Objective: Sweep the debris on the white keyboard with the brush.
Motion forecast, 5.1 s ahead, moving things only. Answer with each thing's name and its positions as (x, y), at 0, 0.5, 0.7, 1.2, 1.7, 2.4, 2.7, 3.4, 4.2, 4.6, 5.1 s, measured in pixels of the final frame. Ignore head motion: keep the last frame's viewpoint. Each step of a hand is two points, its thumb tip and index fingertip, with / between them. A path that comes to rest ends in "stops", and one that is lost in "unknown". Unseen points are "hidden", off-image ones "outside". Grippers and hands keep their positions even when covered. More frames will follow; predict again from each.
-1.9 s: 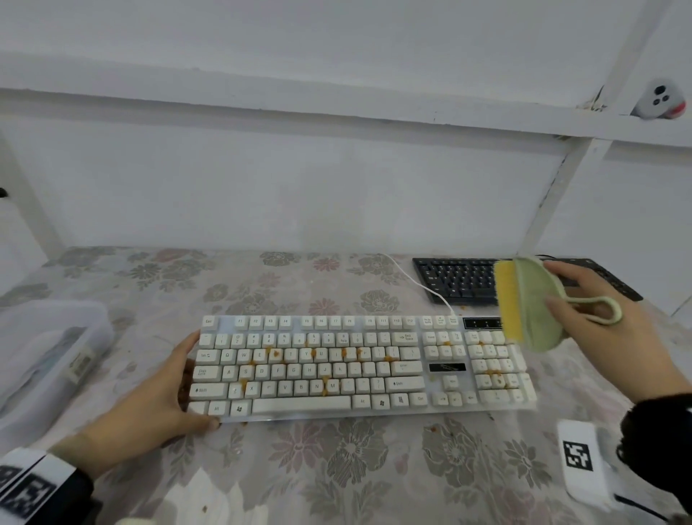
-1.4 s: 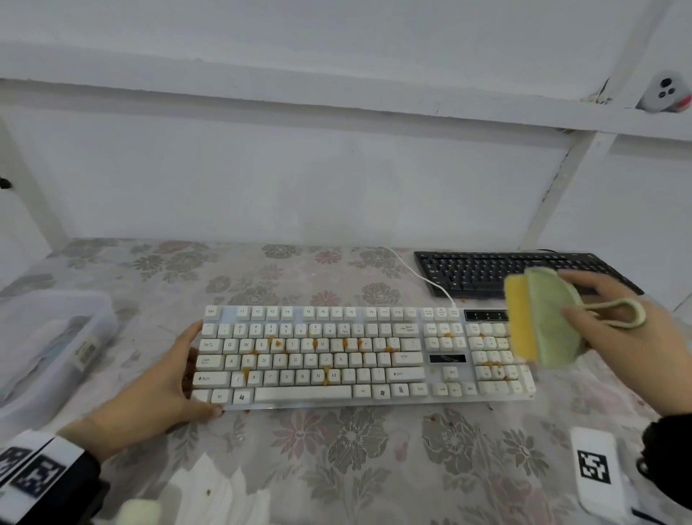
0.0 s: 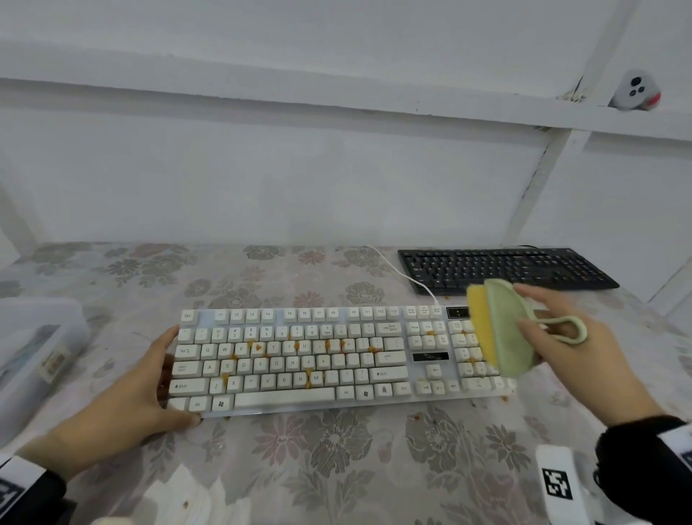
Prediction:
green hand brush with yellow bristles: (504, 327) (504, 324) (513, 367) (543, 356) (502, 314) (500, 309) (501, 365) (503, 365) (489, 298) (482, 351) (499, 327)
right hand: (517, 324)/(507, 298) (520, 321)/(511, 291) (524, 356)/(510, 331) (557, 341)/(548, 316) (517, 310)/(509, 275) (513, 300)/(502, 270) (508, 342)/(490, 321) (514, 341)/(496, 319) (505, 288)/(497, 257) (486, 325)/(469, 304) (514, 317)/(506, 289)

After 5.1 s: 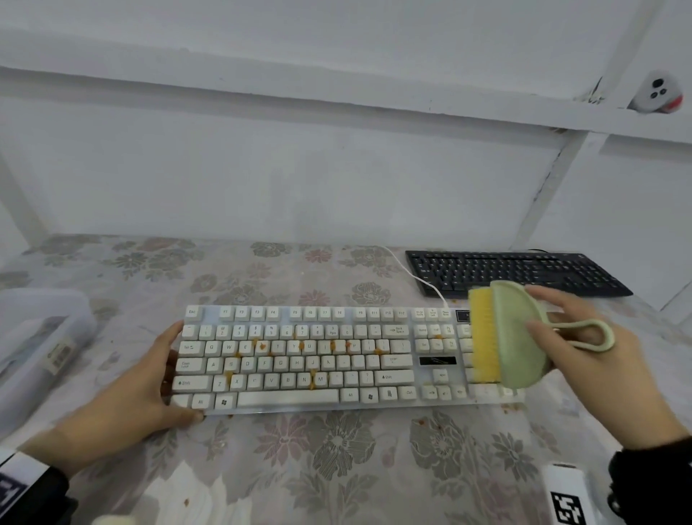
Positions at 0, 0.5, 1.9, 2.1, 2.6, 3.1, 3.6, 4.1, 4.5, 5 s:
green hand brush with yellow bristles: (510, 333) (530, 324) (486, 348) (472, 338) (474, 308) (457, 377) (455, 367) (451, 331) (484, 313) (435, 374)
right hand: (526, 324)/(519, 295) (552, 309)/(544, 277) (502, 327)/(488, 301) (481, 331)/(474, 299) (491, 297)/(484, 263) (465, 358)/(449, 334) (461, 356)/(447, 327) (462, 323)/(452, 293) (500, 300)/(492, 268) (443, 355)/(427, 331)

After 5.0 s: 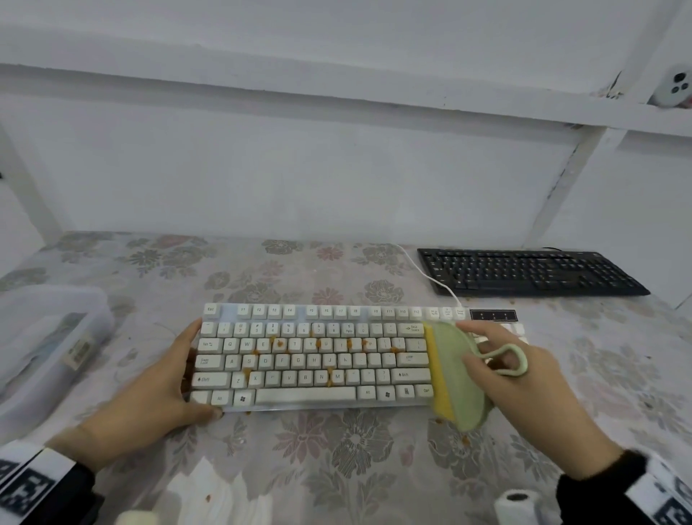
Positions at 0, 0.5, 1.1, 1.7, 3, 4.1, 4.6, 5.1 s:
green hand brush with yellow bristles: (456, 373) (449, 344) (454, 366) (437, 336) (448, 307) (425, 369) (424, 345) (434, 314)
right hand: (463, 355)/(448, 330) (457, 327)/(447, 301) (463, 351)/(451, 325) (446, 321)/(430, 293) (459, 296)/(452, 266) (432, 344)/(415, 322) (435, 326)/(422, 307) (449, 299)/(438, 272)

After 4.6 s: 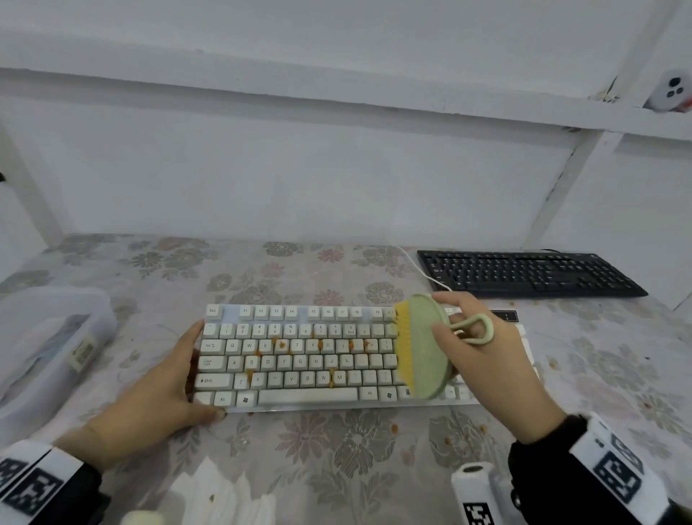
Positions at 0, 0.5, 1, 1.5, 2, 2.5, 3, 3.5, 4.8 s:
green hand brush with yellow bristles: (425, 345) (435, 314) (433, 358) (407, 365) (408, 325) (420, 357) (408, 385) (387, 311) (406, 300)
right hand: (436, 326)/(424, 308) (450, 300)/(439, 273) (449, 330)/(434, 305) (418, 346)/(403, 327) (422, 306)/(411, 281) (435, 327)/(421, 307) (418, 360)/(402, 345) (398, 295)/(388, 269) (422, 286)/(414, 260)

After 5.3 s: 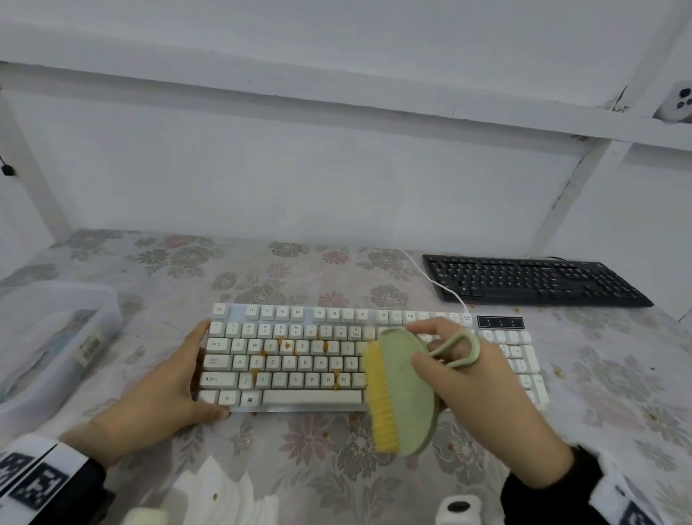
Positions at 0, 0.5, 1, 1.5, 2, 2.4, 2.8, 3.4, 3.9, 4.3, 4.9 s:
green hand brush with yellow bristles: (401, 390) (376, 361) (386, 308) (386, 381) (376, 387) (373, 302) (362, 387) (359, 373) (367, 331) (361, 401) (341, 375)
right hand: (414, 353)/(397, 335) (386, 339)/(372, 320) (399, 292)/(390, 267) (398, 336)/(380, 318) (388, 361)/(370, 343) (386, 287)/(380, 259) (377, 359)/(359, 341) (373, 349)/(358, 333) (379, 305)/(368, 285) (373, 354)/(356, 340) (353, 347)/(338, 332)

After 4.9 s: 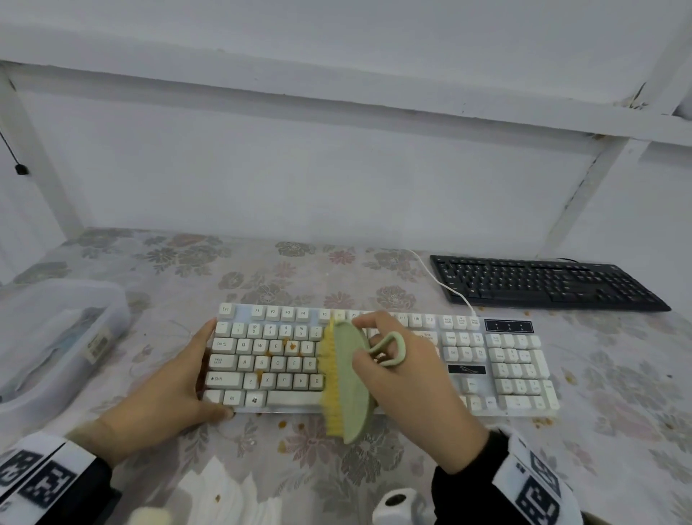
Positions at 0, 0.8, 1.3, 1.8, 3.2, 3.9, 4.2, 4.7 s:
green hand brush with yellow bristles: (346, 379) (348, 402) (346, 383) (331, 348) (341, 320) (330, 300) (307, 370) (307, 339)
right hand: (358, 350)/(343, 334) (360, 362)/(342, 347) (357, 353)/(343, 340) (343, 321)/(333, 308) (354, 304)/(348, 284) (346, 288)/(341, 263) (315, 343)/(309, 328) (319, 316)/(314, 294)

